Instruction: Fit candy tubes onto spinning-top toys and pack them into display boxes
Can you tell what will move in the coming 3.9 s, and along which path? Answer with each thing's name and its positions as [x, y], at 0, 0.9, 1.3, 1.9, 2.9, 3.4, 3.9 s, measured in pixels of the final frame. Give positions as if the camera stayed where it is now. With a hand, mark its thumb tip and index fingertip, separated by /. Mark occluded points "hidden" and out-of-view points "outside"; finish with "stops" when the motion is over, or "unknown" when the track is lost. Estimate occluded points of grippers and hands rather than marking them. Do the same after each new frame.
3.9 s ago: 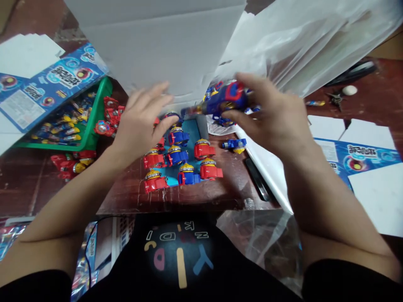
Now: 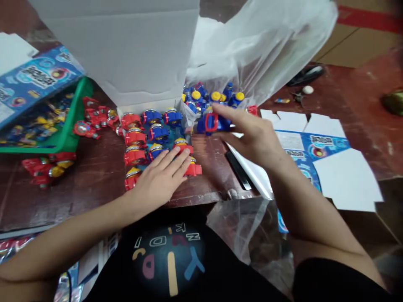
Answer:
blue display box filled with spinning tops: [156, 144] [156, 144] [158, 140] [161, 141] [162, 141] [153, 140] [150, 137]
blue spinning-top toy: [211, 123] [176, 125] [179, 129] [179, 128] hidden hidden hidden
clear plastic wrapping sleeve: [253, 172] [253, 172] [253, 172] [253, 172] [253, 172] [253, 172] [255, 150]
left hand: [186, 175]/[196, 157] [173, 190]/[166, 152] [171, 177]/[165, 149] [120, 170]/[126, 146] [123, 161]/[116, 164] [128, 170]/[127, 173] [117, 136]/[120, 128]
right hand: [216, 131]/[211, 102] [185, 163]/[176, 135] [193, 177]/[194, 159] [207, 151]/[194, 131] [195, 149]/[201, 147] [192, 157]/[195, 159] [238, 144]/[234, 145]

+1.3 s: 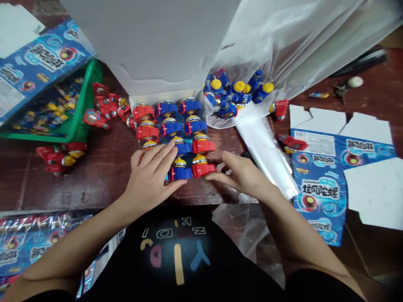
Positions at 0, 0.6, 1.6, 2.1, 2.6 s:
blue display box filled with spinning tops: [170, 137] [173, 137] [175, 138] [164, 135] [160, 132]
clear plastic wrapping sleeve: [266, 151] [266, 151] [266, 151] [266, 151] [277, 153]
left hand: [183, 179]/[179, 150] [129, 168]/[136, 142] [134, 161]/[126, 163] [137, 166]/[136, 169] [127, 131]/[130, 123]
right hand: [208, 182]/[209, 161] [225, 152]/[211, 128] [213, 151]/[220, 149] [206, 157]/[209, 159] [257, 144]/[252, 145]

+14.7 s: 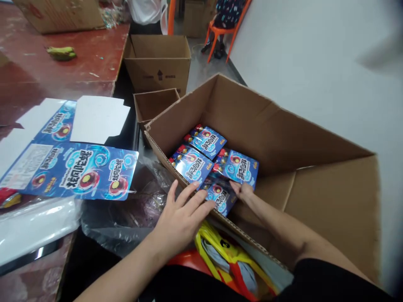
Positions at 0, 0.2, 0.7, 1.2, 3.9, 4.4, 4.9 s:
blue display box filled with spinning tops: [238, 164] [237, 164] [206, 205] hidden hidden hidden hidden
empty blue folding display box: [66, 155] [66, 155] [28, 172] [18, 168] hidden hidden hidden
clear plastic wrapping sleeve: [238, 164] [237, 164] [206, 205] hidden hidden hidden hidden
left hand: [203, 213]/[213, 204] [205, 211]/[215, 200] [128, 207]/[116, 179] [80, 187]/[94, 171] unknown

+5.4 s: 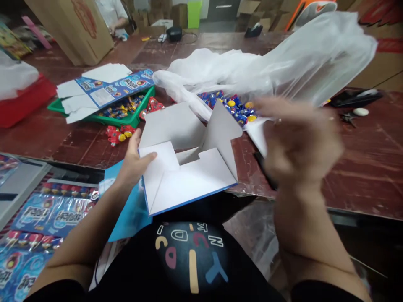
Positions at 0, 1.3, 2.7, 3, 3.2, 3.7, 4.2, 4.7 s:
empty blue folding display box: [183, 164] [180, 164] [208, 105] [206, 105] [184, 118] [189, 112] [190, 121] [195, 111]
left hand: [155, 151]/[139, 125] [156, 212]/[157, 224] unknown
right hand: [234, 134]/[229, 119] [179, 156]/[176, 129] outside/[352, 92] [309, 125]/[287, 124] [258, 156]/[246, 147] [210, 138]/[240, 122] [217, 145]/[237, 118] [213, 135]/[213, 125]

